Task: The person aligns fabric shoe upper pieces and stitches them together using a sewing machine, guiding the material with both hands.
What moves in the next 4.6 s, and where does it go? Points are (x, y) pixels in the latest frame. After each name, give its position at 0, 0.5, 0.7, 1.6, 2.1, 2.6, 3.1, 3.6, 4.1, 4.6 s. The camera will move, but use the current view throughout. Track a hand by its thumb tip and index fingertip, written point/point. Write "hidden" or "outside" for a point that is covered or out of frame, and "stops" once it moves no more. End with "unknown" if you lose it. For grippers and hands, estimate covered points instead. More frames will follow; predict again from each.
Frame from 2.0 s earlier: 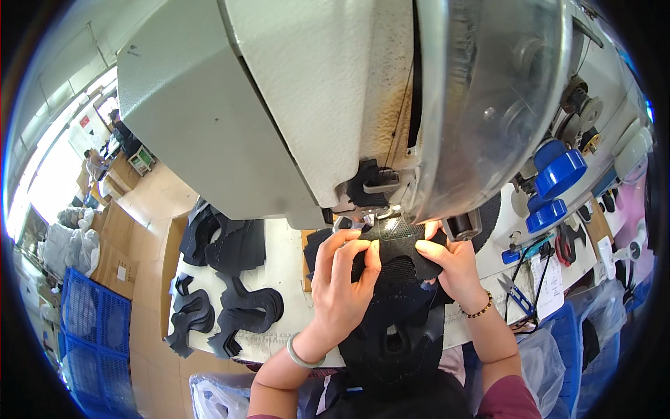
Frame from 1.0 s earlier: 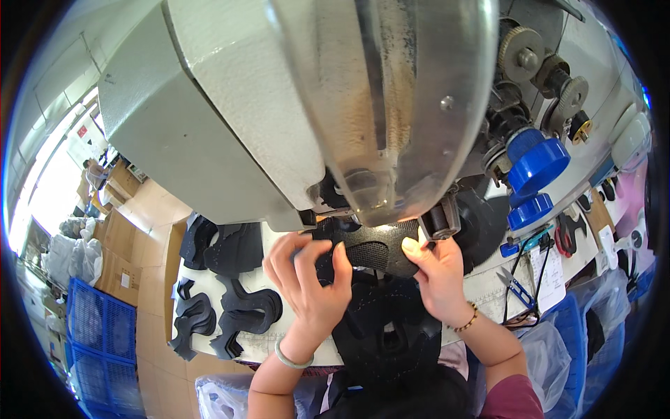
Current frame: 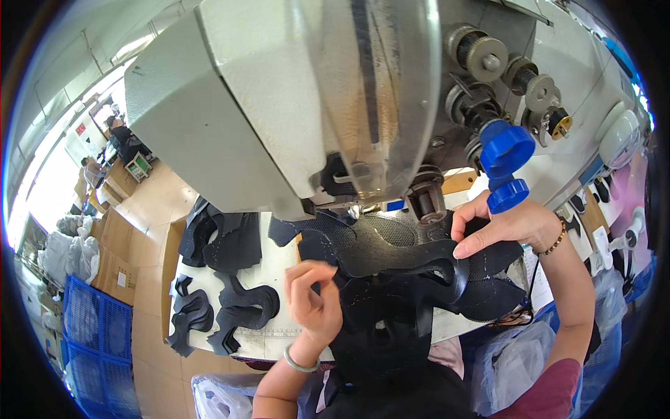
black mesh shoe upper: (419, 262) (412, 266) (402, 269) (397, 267) (393, 273) (392, 275) (385, 273) (379, 267) (378, 266) (371, 265)
left hand: (328, 283)/(329, 265) (428, 318)/(427, 299) (427, 308)/(424, 293) (430, 295)/(419, 300) (348, 268)/(350, 286) (345, 268)/(344, 291) (333, 251)/(335, 276) (330, 232)/(332, 256) (360, 266)/(341, 261) (356, 283)/(359, 248)
right hand: (456, 257)/(459, 252) (447, 268)/(451, 263) (442, 271)/(449, 263) (433, 267)/(417, 253) (437, 271)/(430, 257) (433, 274)/(427, 257) (420, 279)/(416, 261) (415, 266)/(405, 234) (404, 264)/(396, 236) (367, 269)/(363, 256)

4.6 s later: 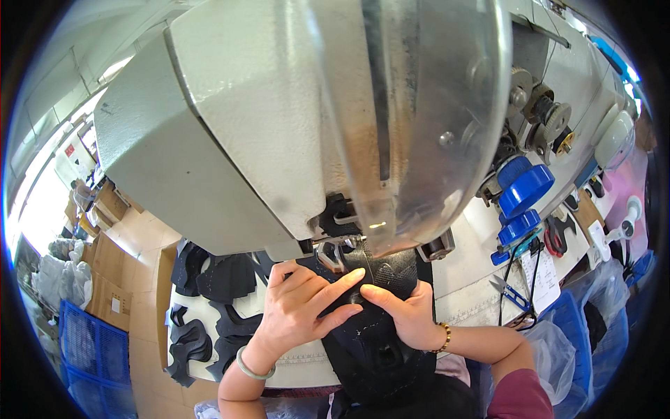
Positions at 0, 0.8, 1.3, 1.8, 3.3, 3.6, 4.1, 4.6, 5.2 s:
black mesh shoe upper: (372, 288) (364, 272) (367, 274) (370, 269) (362, 285) (364, 281) (356, 287) (339, 299) (343, 308)
left hand: (357, 307)/(358, 272) (338, 282)/(343, 264) (335, 272)/(345, 255) (338, 281)/(346, 255) (342, 292)/(353, 270) (343, 297)/(350, 263) (326, 290)/(342, 267) (311, 291)/(341, 269) (323, 284)/(347, 261)
right hand: (368, 292)/(363, 280) (355, 273)/(352, 271) (353, 292)/(353, 308) (367, 280)/(369, 305) (370, 293)/(364, 290) (371, 290)/(366, 295) (366, 289)/(363, 300) (352, 299)/(350, 309) (368, 288)/(362, 308)

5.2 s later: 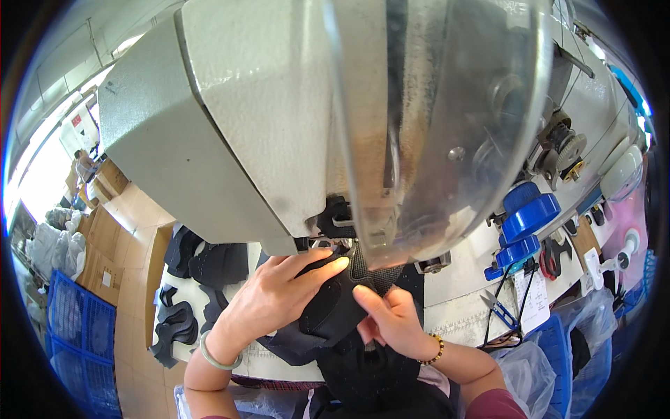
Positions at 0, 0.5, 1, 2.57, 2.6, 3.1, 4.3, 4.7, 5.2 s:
black mesh shoe upper: (333, 309) (342, 315) (356, 314) (362, 279) (361, 280) (366, 280) (370, 290) (362, 285) (360, 290)
left hand: (315, 284)/(342, 263) (330, 288)/(347, 261) (342, 289)/(347, 257) (337, 310)/(355, 303) (337, 310)/(355, 305) (341, 305)/(358, 294) (345, 284)/(343, 274) (336, 281)/(334, 271) (337, 322)/(338, 295)
right hand: (359, 292)/(351, 311) (358, 298)/(346, 311) (374, 283)/(356, 286) (413, 277)/(432, 289) (412, 280)/(432, 291) (412, 265)/(423, 276) (409, 261)/(414, 271) (400, 267)/(406, 279) (388, 273)/(384, 290)

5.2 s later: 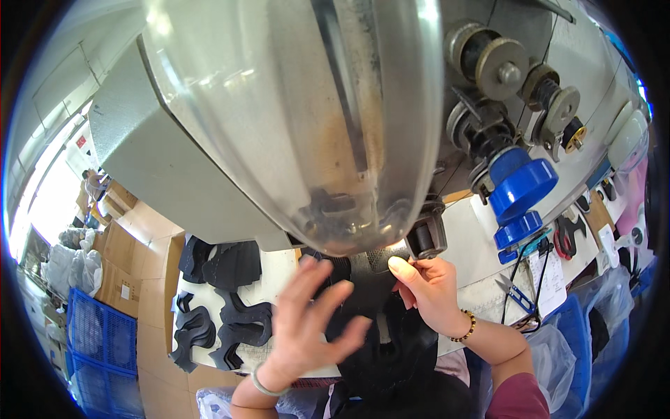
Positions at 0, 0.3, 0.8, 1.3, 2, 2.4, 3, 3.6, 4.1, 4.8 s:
black mesh shoe upper: (368, 281) (380, 264) (401, 276) (372, 271) (380, 258) (368, 254) (384, 255) (458, 238) (439, 271) (412, 264)
left hand: (347, 315)/(345, 287) (360, 300)/(373, 277) (359, 297)/(370, 280) (355, 297)/(370, 286) (354, 276)/(367, 262) (355, 265)/(352, 258) (368, 260)/(355, 257) (357, 267)/(351, 266) (351, 254)/(346, 247) (352, 247)/(346, 235)
right hand: (395, 261)/(393, 279) (384, 280)/(386, 278) (382, 283)/(383, 276) (408, 242)/(412, 227) (421, 213)/(408, 205) (420, 198)/(407, 195) (427, 210)/(416, 205) (423, 253)/(411, 244) (408, 276)/(386, 271) (411, 259)/(391, 252)

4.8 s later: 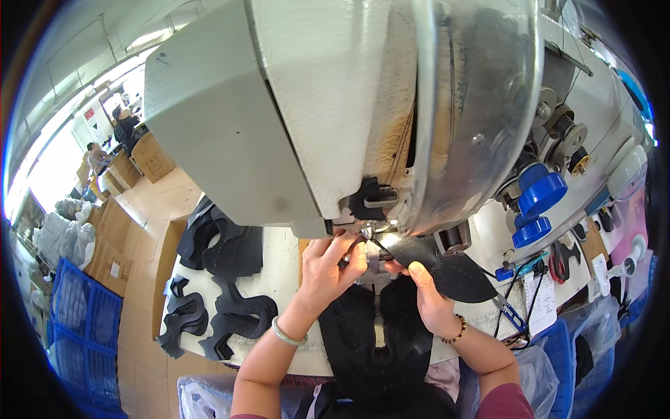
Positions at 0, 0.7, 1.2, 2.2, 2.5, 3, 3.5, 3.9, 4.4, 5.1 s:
black mesh shoe upper: (429, 262) (389, 248) (181, 134) (221, 246) stops
black mesh shoe upper: (378, 337) (378, 337) (378, 337) (367, 328) (336, 327) (376, 313) (404, 304) (405, 308) (403, 308) (408, 312)
left hand: (359, 249)/(356, 236) (334, 174)/(337, 162) (192, 150)/(189, 155) (335, 331)/(309, 316) (320, 345)/(302, 345) (328, 308)/(361, 277) (345, 281)/(381, 263) (350, 278)/(382, 262) (347, 275)/(378, 263) (372, 307)/(388, 301)
right hand: (416, 265)/(397, 257) (442, 237)/(425, 253) (469, 212)/(457, 213) (367, 330)/(368, 302) (354, 324)/(362, 300) (402, 273)/(399, 283) (417, 249)/(409, 258) (419, 255)/(417, 252) (438, 259)/(431, 230) (409, 257)/(406, 244)

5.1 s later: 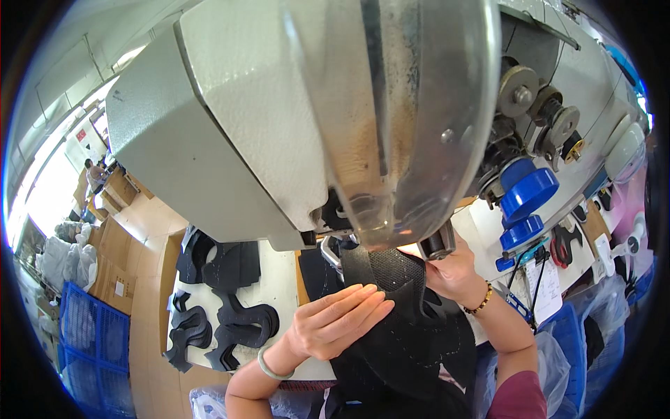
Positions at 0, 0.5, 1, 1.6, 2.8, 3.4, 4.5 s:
black mesh shoe upper: (406, 312) (402, 301) (390, 303) (398, 296) (379, 262) (374, 251) (378, 266)
left hand: (371, 309)/(385, 302) (359, 290)/(378, 279) (349, 280)/(363, 260) (373, 301)/(359, 285) (342, 268)/(345, 258) (346, 258)/(342, 240) (353, 283)/(361, 257)
right hand: (405, 255)/(400, 243) (407, 248)/(408, 227) (413, 240)/(411, 223) (411, 259)/(414, 228) (419, 280)/(402, 265) (413, 273)/(400, 263) (412, 257)/(391, 239)

